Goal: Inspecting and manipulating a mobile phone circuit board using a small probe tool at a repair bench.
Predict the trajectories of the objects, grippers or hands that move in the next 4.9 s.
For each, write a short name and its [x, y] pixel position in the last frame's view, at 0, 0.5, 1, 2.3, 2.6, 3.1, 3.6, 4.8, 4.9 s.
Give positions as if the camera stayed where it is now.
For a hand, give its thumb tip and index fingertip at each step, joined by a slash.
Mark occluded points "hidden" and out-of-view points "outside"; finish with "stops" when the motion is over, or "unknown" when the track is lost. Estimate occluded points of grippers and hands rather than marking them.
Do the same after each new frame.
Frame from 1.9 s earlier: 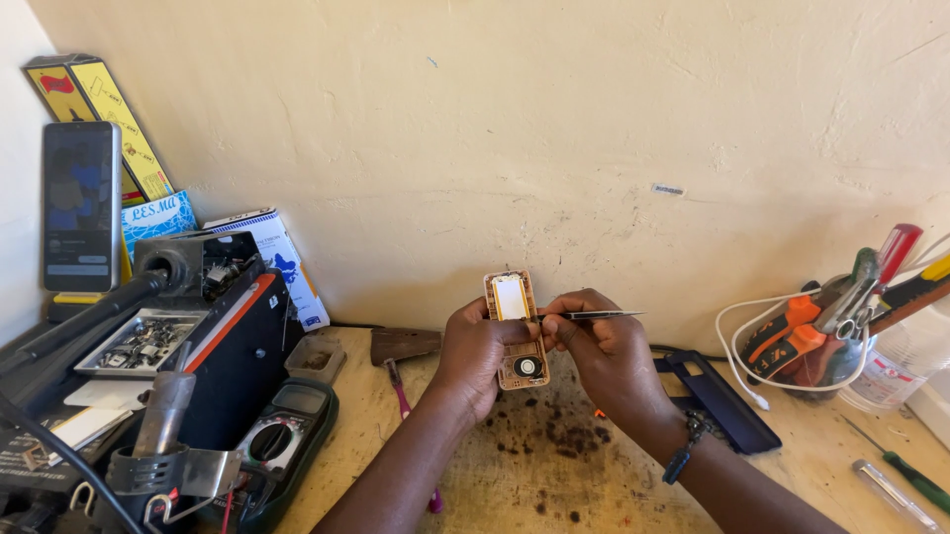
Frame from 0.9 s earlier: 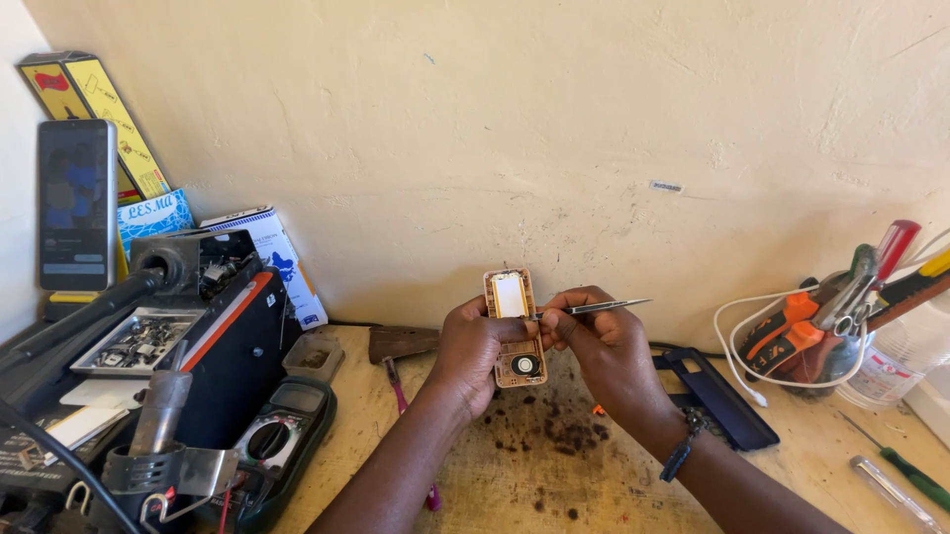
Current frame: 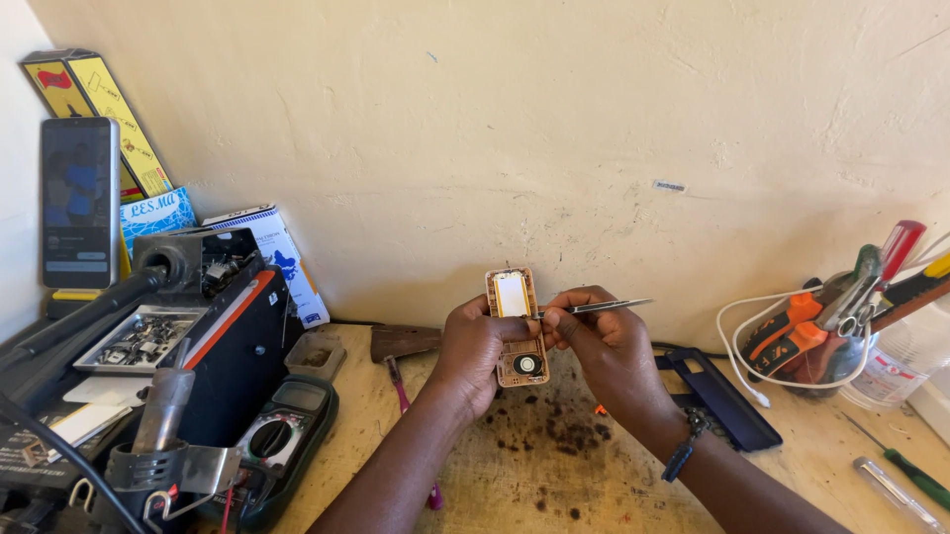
left hand: [550, 335]/[533, 304] [550, 334]/[531, 304] [550, 333]/[532, 305] [548, 332]/[531, 303] [550, 336]/[532, 302] [549, 337]/[530, 301] [553, 332]/[524, 292] [535, 323]/[526, 290] [534, 323]/[526, 292]

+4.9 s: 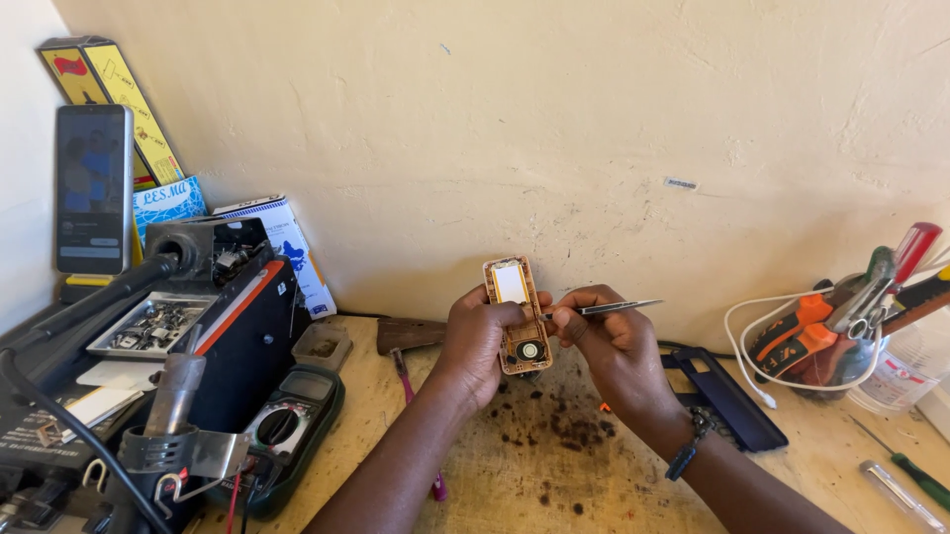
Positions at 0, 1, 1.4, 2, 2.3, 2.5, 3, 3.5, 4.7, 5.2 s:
orange opened phone housing: [517, 316] [492, 305] [481, 302] [491, 306] [491, 305] [491, 305] [492, 306] [493, 306] [500, 311] [499, 312]
metal tweezers: [604, 309] [563, 290] [560, 337] [601, 294] [607, 292] [603, 297] [604, 300] [599, 305] [593, 307] [591, 308]
left hand: [542, 319]/[535, 288] [515, 296]/[508, 280] [500, 290]/[485, 274] [511, 293]/[500, 278] [510, 292]/[494, 274] [512, 294]/[498, 275] [513, 294]/[497, 279] [514, 296]/[498, 280] [522, 302]/[515, 288] [521, 306]/[517, 290]
right hand: [561, 312]/[556, 316] [567, 310]/[542, 292] [548, 333]/[539, 312] [576, 299]/[564, 300] [574, 298]/[564, 295] [575, 304]/[567, 299] [566, 306]/[563, 301] [557, 320]/[568, 307] [551, 322]/[554, 314] [550, 322]/[551, 315]

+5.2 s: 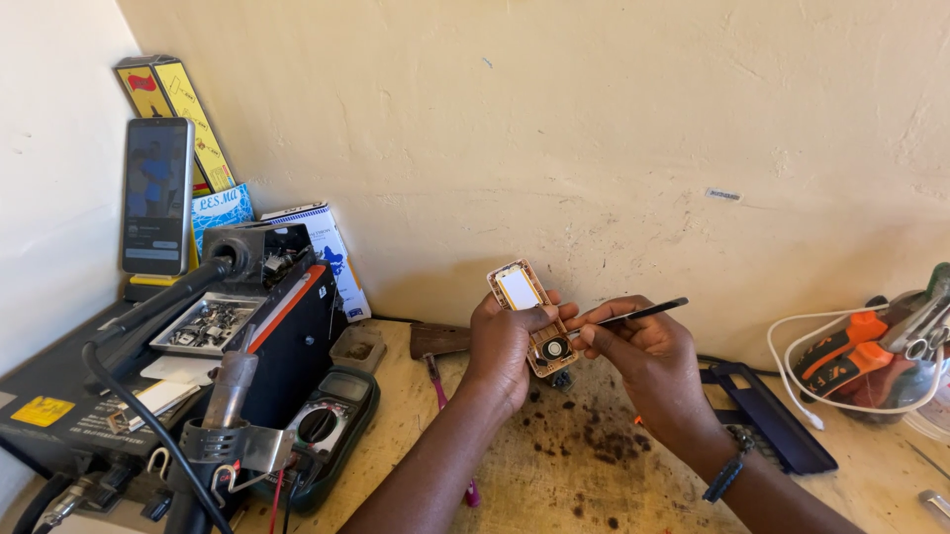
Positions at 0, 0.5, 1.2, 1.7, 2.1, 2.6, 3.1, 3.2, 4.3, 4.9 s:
metal tweezers: [628, 316] [627, 316] [593, 370] [591, 368] [595, 366] [595, 375] [599, 379] [601, 381] [613, 377] [617, 374]
left hand: [555, 313]/[551, 296] [559, 311]/[543, 291] [557, 310]/[538, 284] [555, 314]/[539, 285] [556, 312]/[541, 292] [556, 310]/[549, 297] [552, 310]/[536, 291] [550, 310]/[533, 290] [546, 304]/[532, 284] [546, 301]/[529, 280]
right hand: [586, 329]/[586, 322] [585, 330]/[587, 321] [578, 346]/[558, 329] [582, 344]/[555, 331] [570, 354]/[551, 340] [577, 358]/[551, 341] [578, 356]/[554, 347] [577, 357]/[551, 344] [584, 349]/[568, 344] [587, 347]/[573, 342]

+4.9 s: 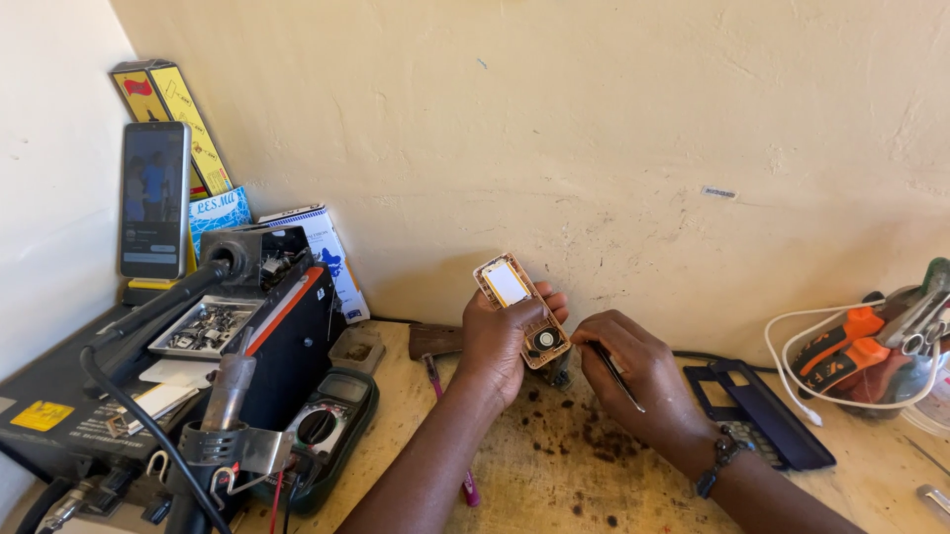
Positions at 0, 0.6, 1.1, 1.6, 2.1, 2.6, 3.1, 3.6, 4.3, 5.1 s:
right hand: [584, 346]/[570, 342] [585, 346]/[570, 340] [583, 345]/[568, 338] [582, 346]/[568, 338] [582, 345]/[567, 336] [583, 348]/[570, 343] [581, 344]/[573, 336] [581, 341]/[575, 330] [586, 335]/[578, 331] [588, 332]/[582, 325]

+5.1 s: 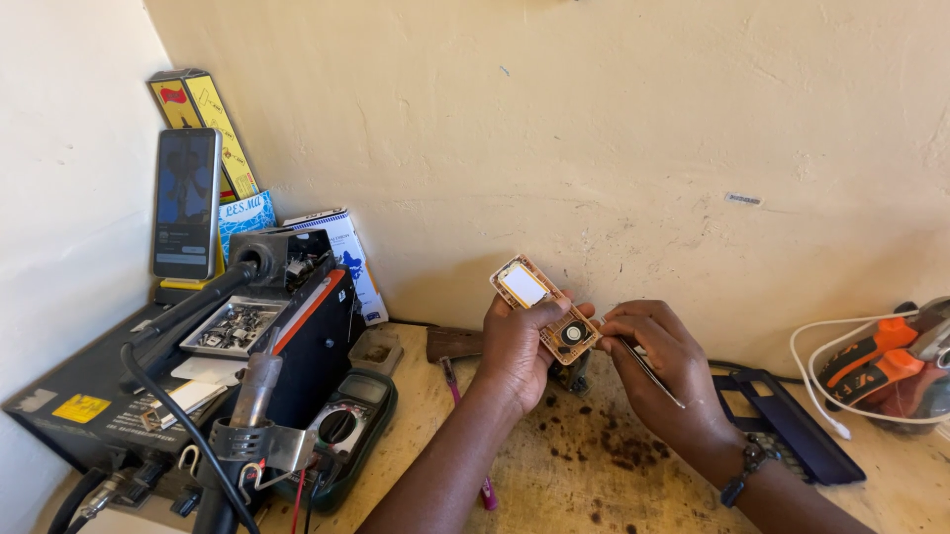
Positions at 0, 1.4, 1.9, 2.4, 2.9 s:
metal tweezers: [649, 371] [664, 332] stops

